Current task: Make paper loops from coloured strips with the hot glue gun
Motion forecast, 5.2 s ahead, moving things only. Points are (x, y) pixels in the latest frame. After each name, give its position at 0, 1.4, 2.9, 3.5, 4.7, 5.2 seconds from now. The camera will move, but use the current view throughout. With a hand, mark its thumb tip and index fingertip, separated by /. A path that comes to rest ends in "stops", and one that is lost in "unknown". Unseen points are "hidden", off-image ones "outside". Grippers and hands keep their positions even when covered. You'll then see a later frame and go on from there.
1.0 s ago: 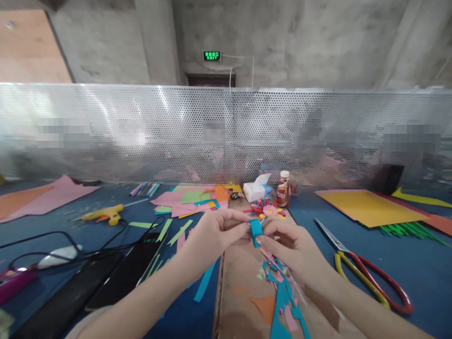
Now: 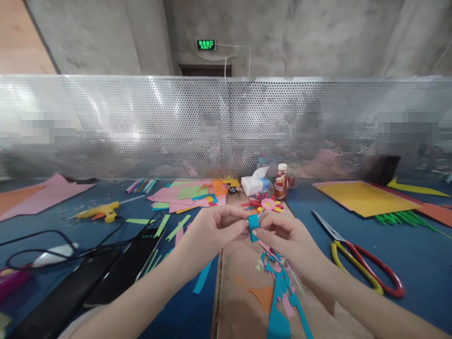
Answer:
folded blue paper strip: (254, 227) (253, 227) (264, 238) (266, 244) (268, 248) (268, 249)
left hand: (250, 224)/(255, 220) (249, 225)/(250, 222) (255, 243)/(263, 245) (257, 251)/(269, 258) (259, 255)/(274, 263) (260, 258)/(275, 267)
right hand: (256, 230)/(265, 240) (258, 227)/(268, 235) (278, 242)/(277, 238) (282, 255)/(282, 250) (283, 260)/(282, 255) (281, 263)/(280, 256)

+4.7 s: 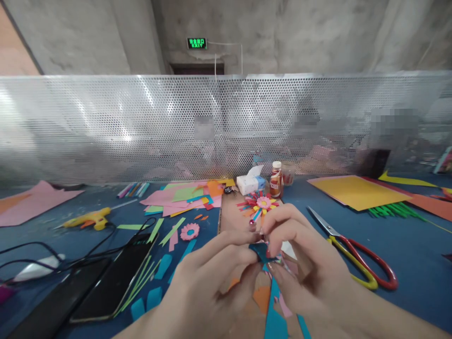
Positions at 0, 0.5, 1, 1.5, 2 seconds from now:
left hand: (250, 259)/(265, 267) (251, 262)/(266, 271) (249, 262)/(265, 276) (250, 256)/(262, 261) (247, 255)/(257, 256)
right hand: (275, 262)/(273, 259) (273, 265)/(271, 259) (272, 267)/(271, 263) (273, 266)/(269, 252) (268, 245)/(266, 245)

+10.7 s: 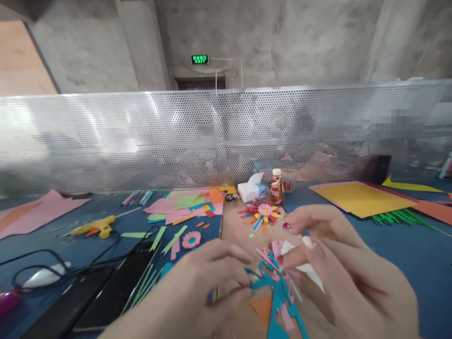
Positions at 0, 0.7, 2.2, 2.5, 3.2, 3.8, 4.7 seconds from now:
folded blue paper strip: (211, 297) (144, 299) outside (118, 337) (120, 332) (113, 338) (110, 333)
folded blue paper strip: (167, 269) (167, 269) (167, 269) (167, 269) (165, 316) (164, 319) outside
left hand: (245, 284)/(249, 292) (153, 271)/(148, 288) outside/(113, 334) (102, 335)/(131, 320) (114, 337)/(137, 311) outside/(145, 312) outside
right hand: (307, 243)/(287, 268) (261, 267)/(248, 262) (180, 272)/(183, 264) unknown

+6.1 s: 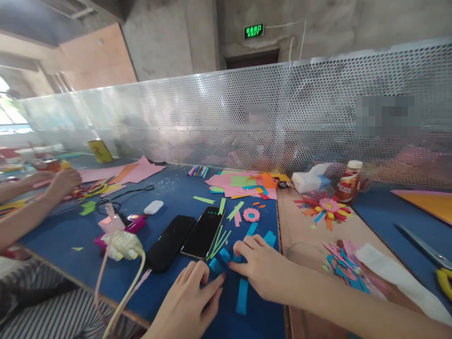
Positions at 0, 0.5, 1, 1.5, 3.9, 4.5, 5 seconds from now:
yellow hot glue gun: (64, 166) (64, 166) (64, 166) (64, 166) hidden hidden (219, 112)
long blue paper strip: (251, 232) (251, 232) (251, 232) (251, 232) hidden hidden (199, 143)
left hand: (213, 286)/(226, 274) (215, 288)/(229, 270) (222, 292)/(235, 265) (256, 297)/(259, 257) unknown
right hand: (245, 270)/(231, 265) (258, 230)/(245, 228) (256, 228)/(253, 225) (263, 233)/(259, 229) unknown

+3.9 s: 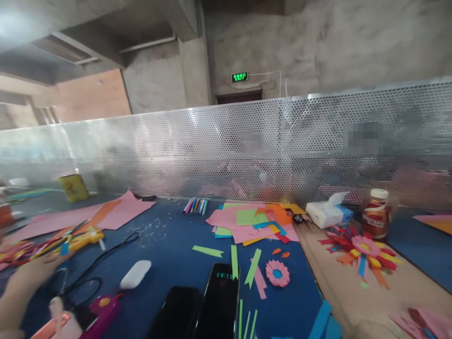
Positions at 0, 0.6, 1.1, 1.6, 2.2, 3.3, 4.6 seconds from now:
yellow hot glue gun: hidden hidden (254, 159) (410, 200) hidden hidden (396, 263)
long blue paper strip: hidden hidden (221, 194) (315, 232) (264, 184) (243, 183) (250, 192)

